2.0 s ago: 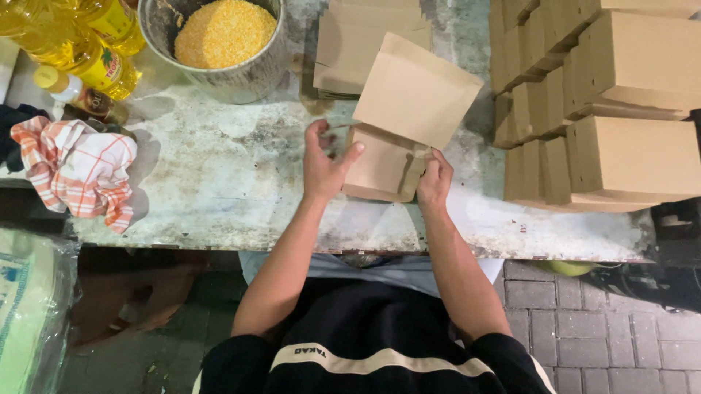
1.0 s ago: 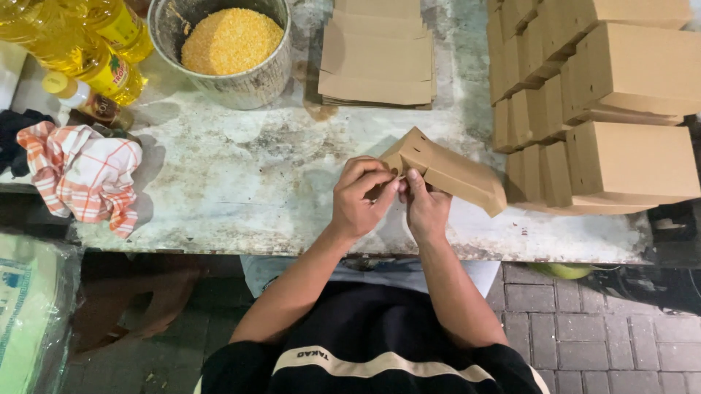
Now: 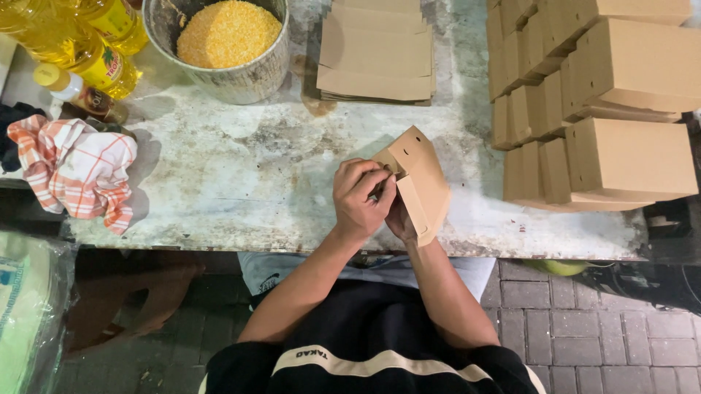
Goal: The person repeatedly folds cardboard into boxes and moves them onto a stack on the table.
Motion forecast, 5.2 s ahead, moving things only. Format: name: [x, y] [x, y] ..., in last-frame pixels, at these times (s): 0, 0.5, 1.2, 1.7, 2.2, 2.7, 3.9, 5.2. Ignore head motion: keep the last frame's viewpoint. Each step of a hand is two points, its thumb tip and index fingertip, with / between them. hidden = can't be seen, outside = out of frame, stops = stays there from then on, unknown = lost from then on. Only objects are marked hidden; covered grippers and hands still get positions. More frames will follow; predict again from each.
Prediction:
brown cardboard box: [414, 177] [425, 185] [379, 166] [384, 174] [393, 167] [358, 159] [354, 159] [420, 169]
left hand: [392, 172]/[391, 176] [396, 186]/[399, 164] [354, 168]/[354, 150] [343, 161]/[338, 139] [354, 145]/[331, 115] [406, 178]/[403, 177] [390, 186]/[396, 188] [383, 178]/[380, 169]
right hand: [389, 186]/[390, 179] [402, 179]/[405, 174] [391, 192]/[398, 191] [439, 163]/[425, 160] [418, 170]/[446, 149] [400, 184]/[405, 183] [394, 187]/[402, 185] [407, 190]/[400, 183]

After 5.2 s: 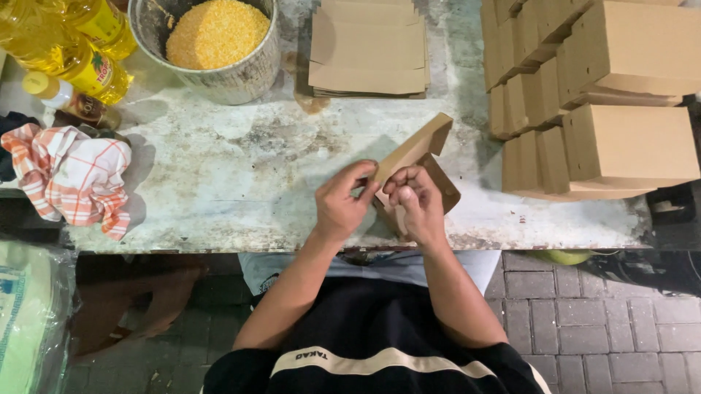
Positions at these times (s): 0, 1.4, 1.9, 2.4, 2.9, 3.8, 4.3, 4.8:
brown cardboard box: [414, 164] [424, 171] [423, 170] [421, 172] [366, 156] [383, 156] [398, 155] [666, 133]
left hand: [377, 175]/[373, 165] [388, 179]/[388, 178] [390, 182]/[389, 180] [397, 186]/[395, 183] [320, 149]/[303, 141] [369, 193]/[367, 172] [402, 194]/[384, 182] [634, 187]/[625, 183]
right hand: [402, 186]/[395, 179] [398, 183]/[406, 182] [396, 187]/[402, 184] [399, 179]/[400, 173] [424, 180]/[449, 163] [383, 193]/[383, 168] [405, 198]/[427, 160] [401, 260]/[404, 263]

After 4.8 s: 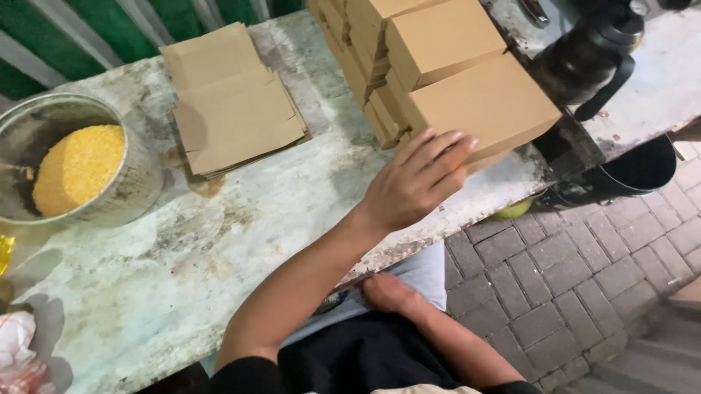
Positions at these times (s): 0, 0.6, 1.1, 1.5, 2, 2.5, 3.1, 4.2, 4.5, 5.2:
brown cardboard box blank: [230, 101] [230, 101] [241, 96] [237, 116] [253, 119] [271, 173] [243, 174] [248, 168] [246, 167] [258, 176]
left hand: [466, 170]/[462, 167] [291, 183]/[283, 173] [289, 143]/[285, 137] [263, 175]/[263, 178] [242, 186]/[250, 175] [300, 237]/[303, 235] [318, 233]/[311, 229] [302, 219]/[300, 209] [301, 217]/[298, 208] [272, 226]/[265, 221]
right hand: [361, 290]/[365, 290] [339, 315]/[343, 316] [325, 322]/[329, 314] [330, 318]/[333, 306] [353, 308]/[346, 300] [324, 202]/[327, 197] [316, 190]/[312, 176] [309, 212]/[307, 182] [311, 212]/[306, 197] [329, 196]/[335, 197]

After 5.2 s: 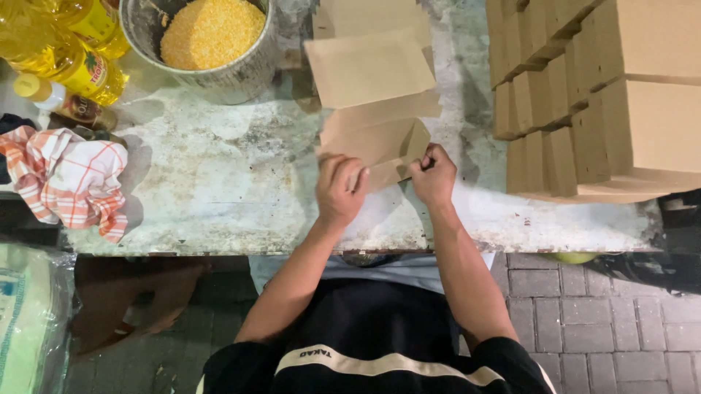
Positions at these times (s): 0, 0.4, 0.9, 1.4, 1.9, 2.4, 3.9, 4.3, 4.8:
brown cardboard box blank: [375, 112] [366, 109] [396, 99] [387, 90] [406, 96] [378, 103] [358, 138] [359, 140] [359, 146]
left hand: [366, 167]/[361, 160] [342, 172]/[321, 153] [361, 171]/[352, 149] [376, 168]/[365, 150] [379, 167]/[371, 153] [339, 163]/[336, 154] [389, 163]/[390, 158] stops
right hand: [419, 162]/[426, 166] [416, 157]/[420, 160] [387, 167]/[392, 170] [383, 174]/[384, 165] [384, 181]/[375, 161] [432, 151]/[450, 139] [401, 160]/[400, 164] [400, 160]/[399, 166] [395, 168]/[400, 159]

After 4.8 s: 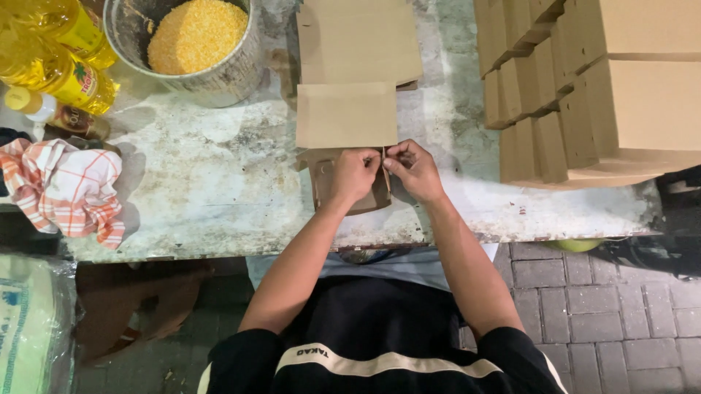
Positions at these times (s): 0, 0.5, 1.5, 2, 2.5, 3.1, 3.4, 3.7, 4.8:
brown cardboard box blank: [347, 142] [374, 130] [420, 168] [415, 188] [417, 189] [378, 171] [379, 172] [379, 175] [345, 155]
left hand: [378, 158]/[384, 156] [347, 153]/[329, 145] [362, 169]/[360, 171] [378, 173]/[377, 177] [382, 184]/[387, 187] [337, 165]/[324, 137] [341, 161]/[340, 151] [352, 146]/[351, 139] [376, 178]/[376, 180]
right hand: [384, 162]/[390, 153] [401, 161]/[399, 146] [400, 161]/[395, 172] [416, 174]/[399, 170] [382, 186]/[379, 175] [417, 165]/[447, 139] [439, 157]/[428, 135] [424, 163]/[426, 157] [390, 182]/[393, 183]

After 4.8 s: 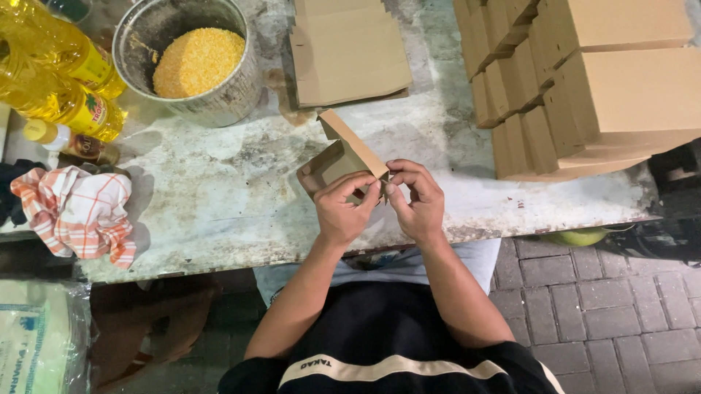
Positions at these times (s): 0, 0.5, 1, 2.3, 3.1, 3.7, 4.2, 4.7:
brown cardboard box blank: [344, 159] [339, 159] [338, 158] [332, 164] [387, 181] [419, 179] stops
left hand: [375, 178]/[375, 180] [373, 186]/[375, 185] [368, 181]/[369, 185] [375, 188]/[366, 198] [347, 168]/[343, 160] [379, 188]/[377, 187] [381, 186]/[379, 186] [381, 186]/[383, 182]
right hand: [388, 182]/[392, 183] [380, 184]/[384, 182] [378, 184]/[384, 183] [363, 200]/[370, 182] [398, 183]/[408, 184] [391, 185]/[399, 186] [391, 191]/[396, 192] [389, 193]/[393, 184]

